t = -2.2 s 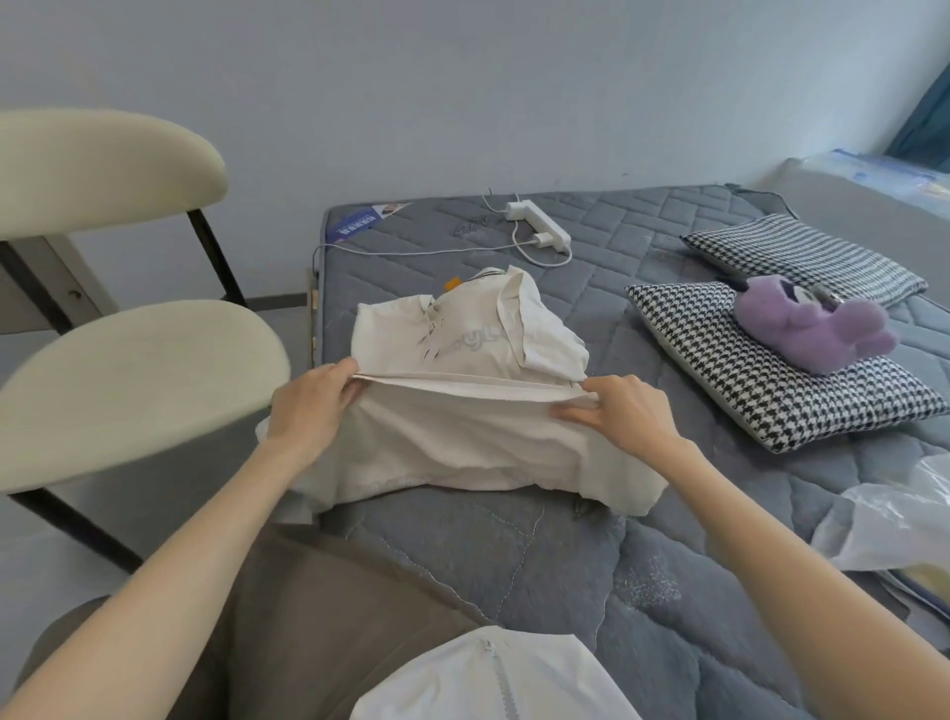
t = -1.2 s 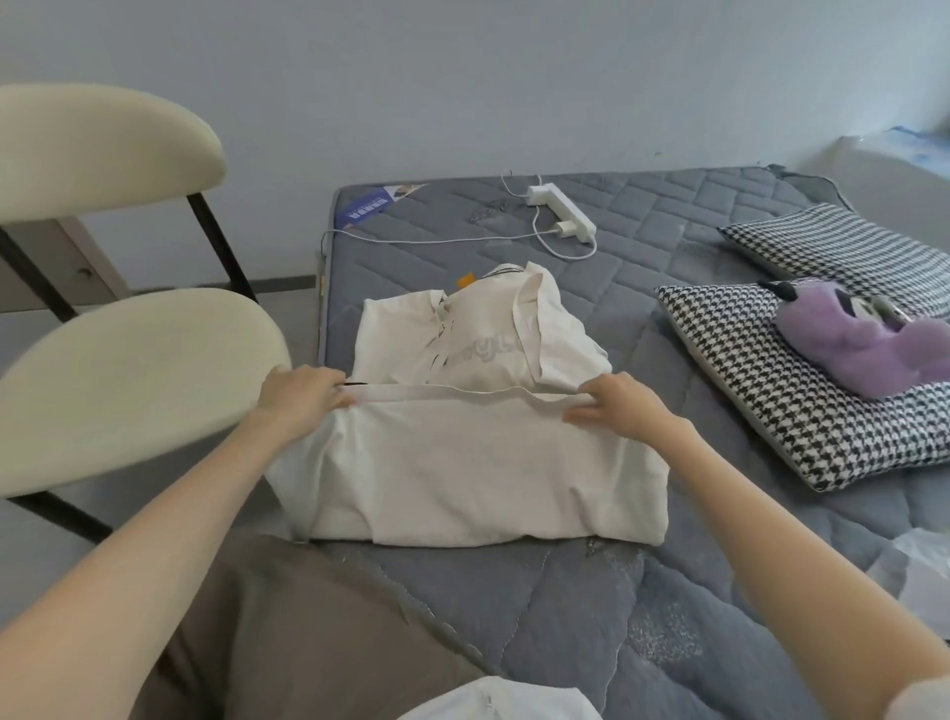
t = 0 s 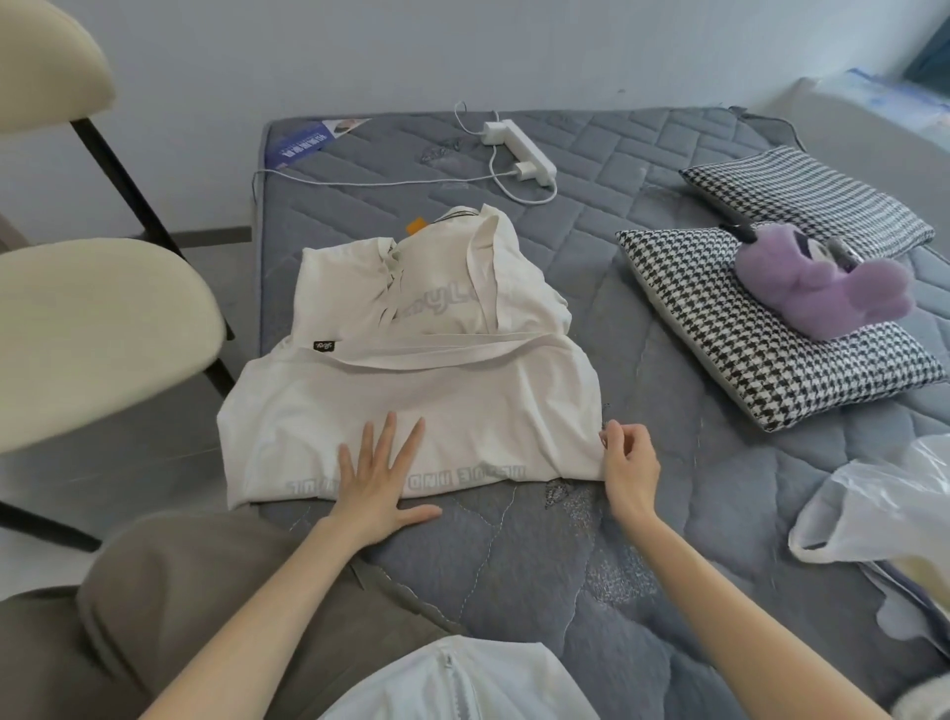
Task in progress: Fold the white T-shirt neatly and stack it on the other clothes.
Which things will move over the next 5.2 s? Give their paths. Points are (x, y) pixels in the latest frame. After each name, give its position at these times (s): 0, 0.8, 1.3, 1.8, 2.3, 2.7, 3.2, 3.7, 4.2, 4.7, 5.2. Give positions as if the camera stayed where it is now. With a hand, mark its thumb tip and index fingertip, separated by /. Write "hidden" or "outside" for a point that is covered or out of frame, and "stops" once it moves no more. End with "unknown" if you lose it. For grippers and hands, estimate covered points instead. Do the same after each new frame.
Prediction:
white printed T-shirt: (423, 368) (429, 375) (428, 382) (428, 376) (412, 335) (411, 286) (428, 273) (425, 284) (424, 286) (429, 277) (427, 251)
left hand: (441, 506)/(412, 419) (423, 495)/(414, 436) (319, 482)/(336, 420) (253, 467)/(265, 410) (187, 358)/(200, 351) (206, 232)/(213, 253) (286, 208)/(264, 183) (359, 285)/(346, 265) (337, 319)/(327, 327) (341, 292)/(351, 305) (293, 251)/(320, 266)
right hand: (613, 423)/(606, 438) (646, 436)/(655, 467) (574, 474)/(563, 440) (567, 472)/(533, 436) (609, 352)/(601, 344) (594, 244)/(584, 240) (557, 199)/(563, 180) (498, 231)/(504, 222) (553, 292)/(578, 320) (554, 267)/(547, 285) (546, 208)/(531, 209)

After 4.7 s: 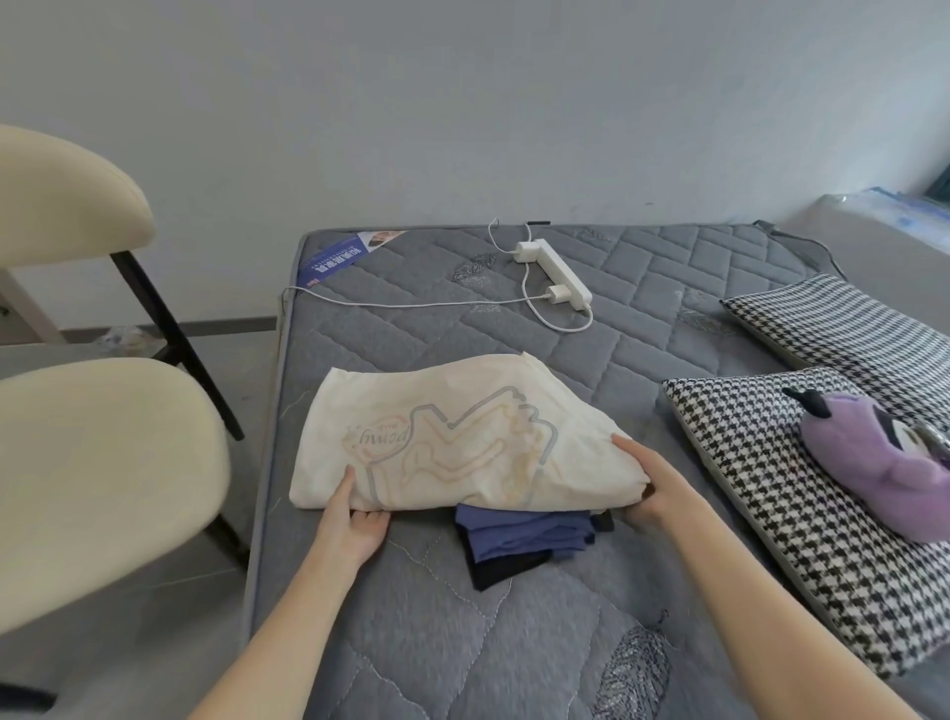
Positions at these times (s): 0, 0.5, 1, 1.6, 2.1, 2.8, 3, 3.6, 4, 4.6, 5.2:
white printed T-shirt: (460, 441) (462, 420) (441, 412) (499, 665) outside outside outside outside outside outside outside
left hand: (362, 458)/(371, 468) (314, 412)/(342, 419) (225, 404)/(260, 396) (192, 648)/(211, 591) outside outside outside/(245, 688) (262, 692)/(271, 719) outside outside outside
right hand: (602, 439)/(592, 453) (599, 389)/(580, 383) (602, 385)/(581, 362) (738, 666)/(688, 601) outside (728, 705)/(764, 683) outside/(761, 652) (422, 609)/(419, 554) (392, 603)/(430, 545) (400, 614)/(441, 592) (379, 531)/(409, 544)

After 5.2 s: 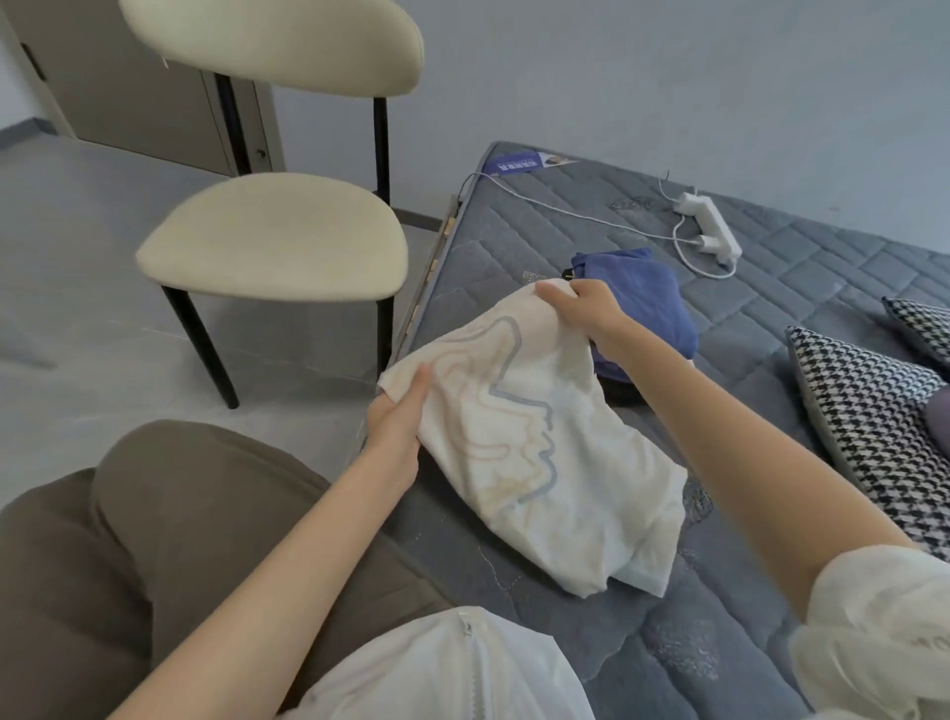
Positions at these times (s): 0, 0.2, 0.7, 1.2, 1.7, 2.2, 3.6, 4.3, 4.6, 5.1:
white printed T-shirt: (527, 438) (502, 421) (494, 379) (487, 164) (483, 325) (478, 388) (473, 359) (469, 368) (466, 371) (455, 357)
left hand: (430, 367)/(431, 374) (409, 322)/(403, 335) (422, 285)/(409, 258) (406, 79)/(400, 73) (409, 342)/(389, 327) (408, 405)/(392, 389) (459, 322)/(472, 304) (422, 334)/(391, 322) (420, 335)/(397, 357) (411, 311)/(397, 331)
right hand: (537, 282)/(548, 310) (549, 258)/(571, 250) (558, 270)/(563, 242) (580, 108)/(595, 99) (552, 371)/(565, 353) (542, 429)/(553, 416) (497, 322)/(496, 302) (518, 356)/(539, 330) (510, 352)/(538, 364) (498, 335)/(507, 341)

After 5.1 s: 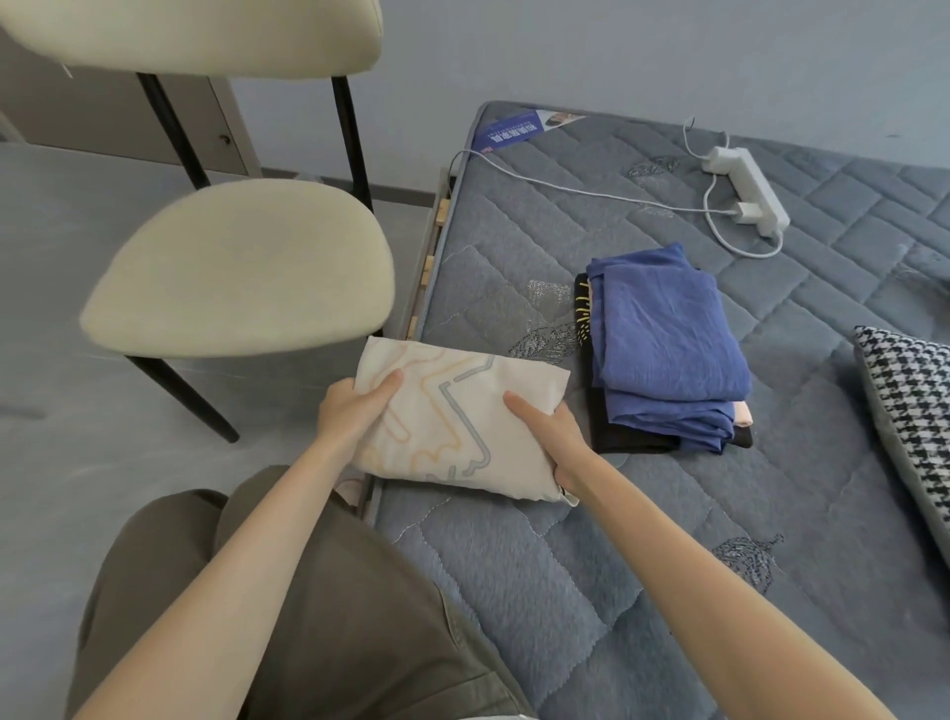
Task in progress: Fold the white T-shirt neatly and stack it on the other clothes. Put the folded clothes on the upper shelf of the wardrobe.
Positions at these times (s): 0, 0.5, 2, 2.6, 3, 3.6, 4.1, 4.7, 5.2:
white printed T-shirt: (457, 419) (603, 274) (693, 337) (666, 341) (667, 339) (662, 339) (658, 351) (514, 311) (158, 329)
stack of folded blue and black clothes: (665, 349) (665, 349) (665, 349) (665, 349) (661, 430) (660, 427) (651, 450) (527, 442) (207, 485)
left hand: (399, 370)/(387, 389) (572, 176)/(535, 181) (679, 311)/(654, 265) (638, 317)/(624, 288) (661, 295)/(606, 263) (654, 296)/(600, 259) (633, 303)/(601, 260) (468, 248)/(419, 197) (42, 277)/outside
right hand: (505, 394)/(517, 390) (695, 282)/(703, 303) (732, 381)/(768, 377) (699, 325)/(711, 296) (710, 302)/(744, 285) (699, 303)/(737, 286) (702, 314)/(735, 295) (555, 252)/(599, 212) (165, 239)/(223, 176)

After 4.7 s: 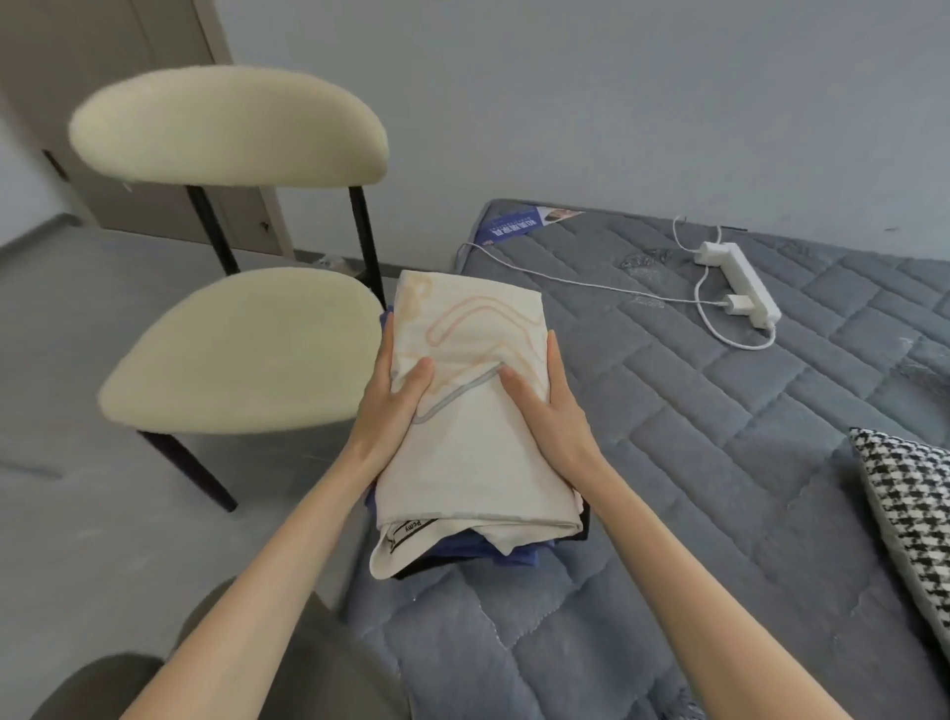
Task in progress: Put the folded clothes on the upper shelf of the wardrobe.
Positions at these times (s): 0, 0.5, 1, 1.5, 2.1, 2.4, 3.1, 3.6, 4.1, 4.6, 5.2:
white printed T-shirt: (472, 413) (132, 428) outside hidden hidden hidden hidden hidden hidden hidden hidden
stack of folded blue and black clothes: (472, 551) (126, 589) outside hidden hidden hidden hidden hidden hidden hidden hidden
left hand: (428, 353)/(389, 306) (38, 383)/outside outside unknown
right hand: (508, 360)/(555, 320) (146, 352)/(212, 292) outside unknown

